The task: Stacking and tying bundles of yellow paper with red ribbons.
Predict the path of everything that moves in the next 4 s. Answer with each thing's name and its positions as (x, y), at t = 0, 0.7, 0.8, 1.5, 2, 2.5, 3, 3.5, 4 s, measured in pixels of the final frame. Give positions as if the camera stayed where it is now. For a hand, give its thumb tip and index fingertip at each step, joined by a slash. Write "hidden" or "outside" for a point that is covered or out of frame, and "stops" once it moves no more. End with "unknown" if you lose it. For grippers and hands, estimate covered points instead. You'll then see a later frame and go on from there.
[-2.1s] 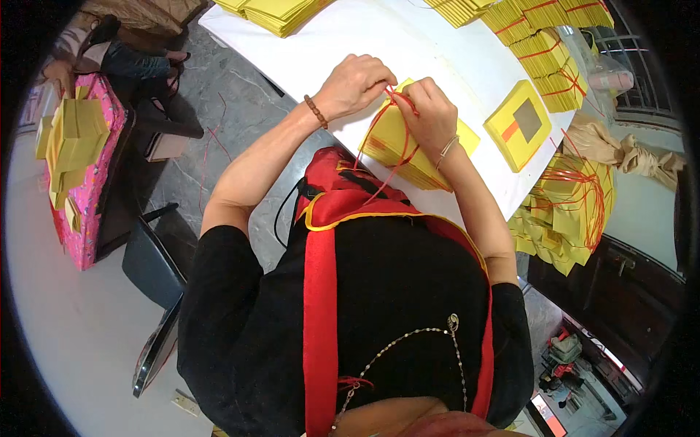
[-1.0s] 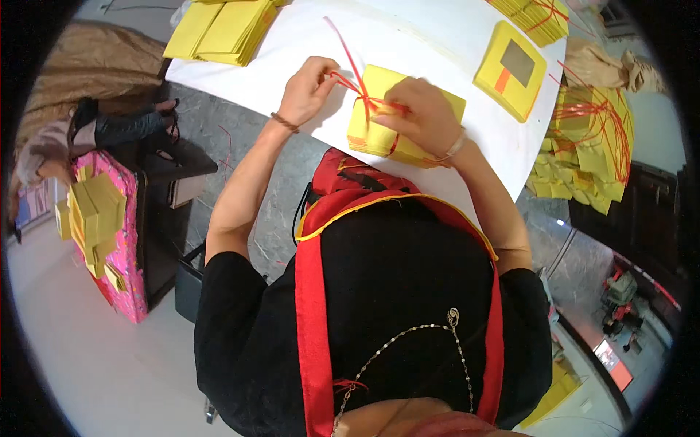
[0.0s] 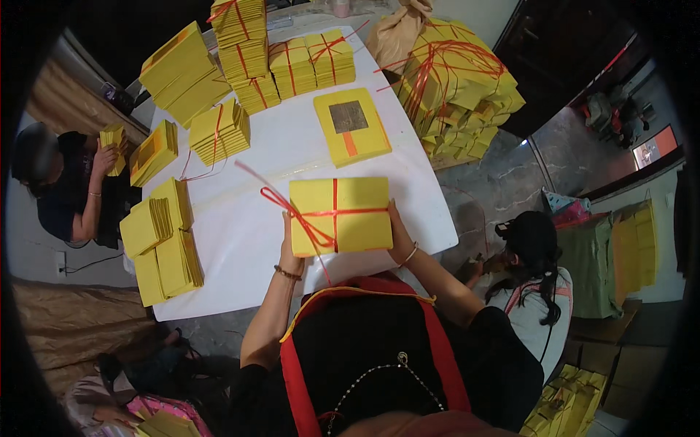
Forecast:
yellow paper bundle tied with red ribbon: (340, 215) (354, 128) (349, 117) (334, 204) (333, 207) (329, 213) (337, 211) (337, 226) (346, 181)
left hand: (281, 213)/(304, 204) (297, 129)/(324, 139) (293, 118)/(318, 126) (264, 166)/(292, 157) (307, 199)/(285, 180) (268, 214)/(279, 201) (299, 208)/(319, 204) (311, 229)/(321, 227) (317, 201)/(319, 194)
right hand: (391, 197)/(365, 197) (402, 95)/(375, 102) (396, 82)/(369, 91) (376, 163)/(364, 151) (352, 189)/(361, 160) (366, 197)/(368, 182) (378, 188)/(360, 182) (370, 206)/(374, 191) (397, 186)/(378, 168)

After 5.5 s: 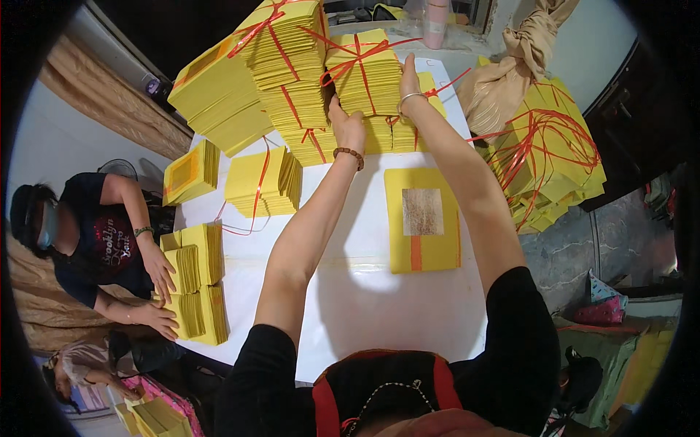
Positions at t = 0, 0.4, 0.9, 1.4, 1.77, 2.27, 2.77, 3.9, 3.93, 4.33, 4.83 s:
long red ribbon strand: hidden hidden hidden hidden hidden (500, 161) (501, 171) (420, 299) (423, 296) (437, 302) (363, 238)
bunch of loose red ribbons: (547, 142) (547, 142) (547, 142) (547, 142) (547, 142) (549, 134) (544, 133) (524, 139) (525, 141) (527, 160) (548, 169)
left hand: (352, 110)/(330, 97) (350, 125)/(326, 102) (359, 242)/(359, 227) (357, 294)/(359, 281) (388, 284)/(393, 273) (534, 145)/(534, 158) (531, 165)/(524, 169) (244, 347)/(238, 347) (252, 344)/(245, 343) (428, 308)/(431, 298) (206, 322)/(211, 320)
right hand: (407, 55)/(387, 63) (403, 62)/(394, 70) (497, 200)/(490, 200) (520, 186)/(520, 182) (534, 170)/(534, 165) (527, 156)/(531, 148) (521, 136)/(516, 124) (530, 152)/(516, 135) (531, 157)/(514, 137) (544, 155)/(539, 147) (575, 166)/(572, 153)

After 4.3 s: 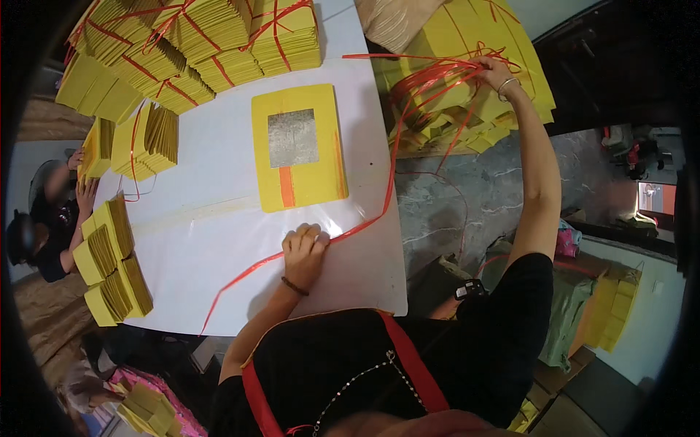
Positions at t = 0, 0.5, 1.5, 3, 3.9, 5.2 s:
long red ribbon strand: (334, 239) (240, 168) (177, 308) (189, 309) (219, 192) (201, 219)
bunch of loose red ribbons: (454, 76) (482, 92) (543, 25) (473, 49) stops
left hand: (324, 246)/(325, 237) (114, 298)/(119, 295) (103, 346)/(105, 345) (93, 322)/(96, 299) (200, 185)/(202, 185) (137, 140)/(145, 142)
right hand: (474, 71)/(469, 62) (514, 85)/(510, 70) (587, 12)/(591, 15) (202, 342)/(191, 328) (311, 14)/outside (153, 117)/(170, 120)

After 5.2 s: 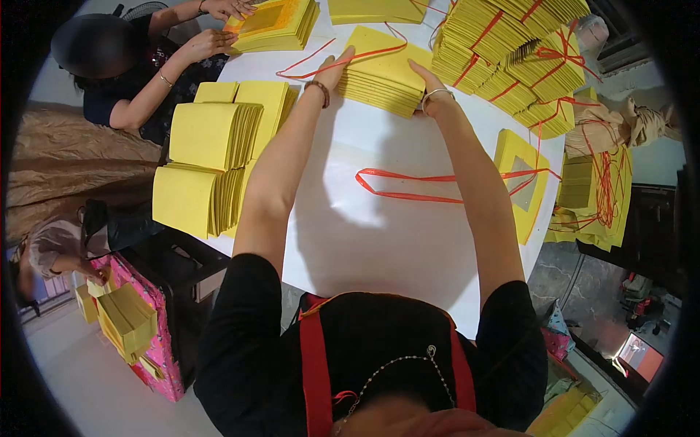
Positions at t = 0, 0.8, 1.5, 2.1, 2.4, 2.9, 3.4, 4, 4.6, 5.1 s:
untied stack of folded yellow paper: (381, 70) (428, 161) (395, 259) (393, 254) (392, 266) (388, 258) (388, 241) (389, 234) (390, 252) (390, 251)
left hand: (359, 55)/(348, 61) (387, 158)/(362, 105) (365, 280)/(363, 212) (363, 272)/(368, 232) (363, 272)/(365, 227) (357, 276)/(340, 204) (365, 286)/(363, 215) (367, 277)/(367, 216) (365, 293)/(349, 214) (364, 286)/(371, 229)
right hand: (416, 58)/(411, 71) (455, 186)/(469, 160) (395, 300)/(445, 252) (395, 290)/(426, 255) (407, 311)/(441, 255) (398, 283)/(423, 232) (384, 285)/(408, 230) (378, 288)/(392, 232) (384, 287)/(438, 228) (379, 280)/(418, 237)

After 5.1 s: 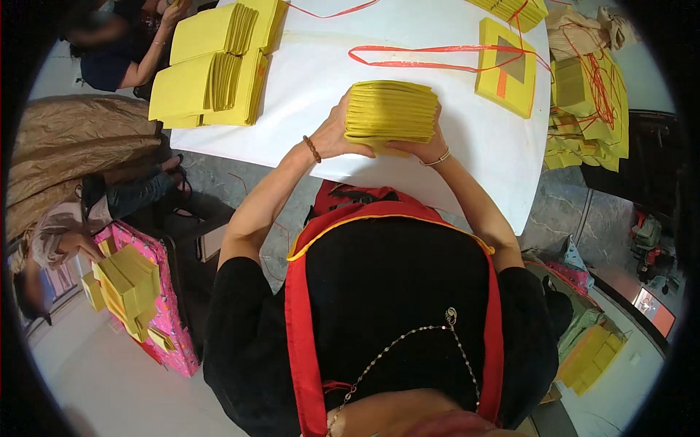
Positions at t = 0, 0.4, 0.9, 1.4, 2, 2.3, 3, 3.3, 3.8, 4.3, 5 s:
untied stack of folded yellow paper: (392, 115) (391, 111) (386, 100) (395, 116) (385, 106) (377, 119) (384, 96) (387, 87) (376, 115) (375, 118) (360, 113)
left hand: (371, 158)/(368, 93) (375, 151)/(366, 99) (355, 129)/(338, 44) (374, 133)/(358, 84) (363, 135)/(344, 87) (356, 137)/(353, 108) (321, 95)/(319, 76) (364, 98)/(335, 82) (364, 100)/(359, 79) (388, 115)/(359, 91) (320, 87)/(333, 90)
right hand: (385, 146)/(416, 91) (385, 151)/(393, 108) (405, 133)/(417, 76) (428, 143)/(428, 71) (405, 136)/(431, 77) (399, 138)/(407, 94) (406, 118)/(398, 108) (395, 112)/(403, 102) (419, 101)/(389, 101) (392, 103)/(386, 103) (397, 106)/(388, 104)

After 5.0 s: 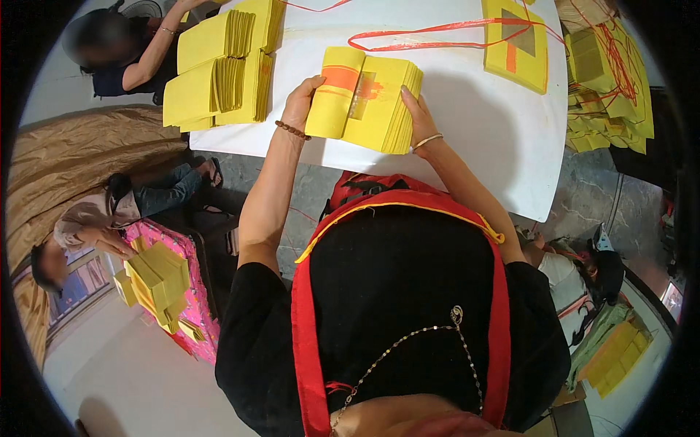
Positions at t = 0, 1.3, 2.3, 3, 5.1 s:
untied stack of folded yellow paper: (366, 99) (402, 105) (389, 104) (391, 106) (356, 96)
left hand: (322, 78)/(337, 79) (356, 136)/(353, 83) (377, 130)/(349, 79) (378, 158)/(346, 83) (345, 121)/(380, 120)
right hand: (403, 89)/(395, 88) (433, 92)/(406, 99) (421, 120)/(439, 72) (391, 146)/(408, 87) (402, 78)/(385, 84)

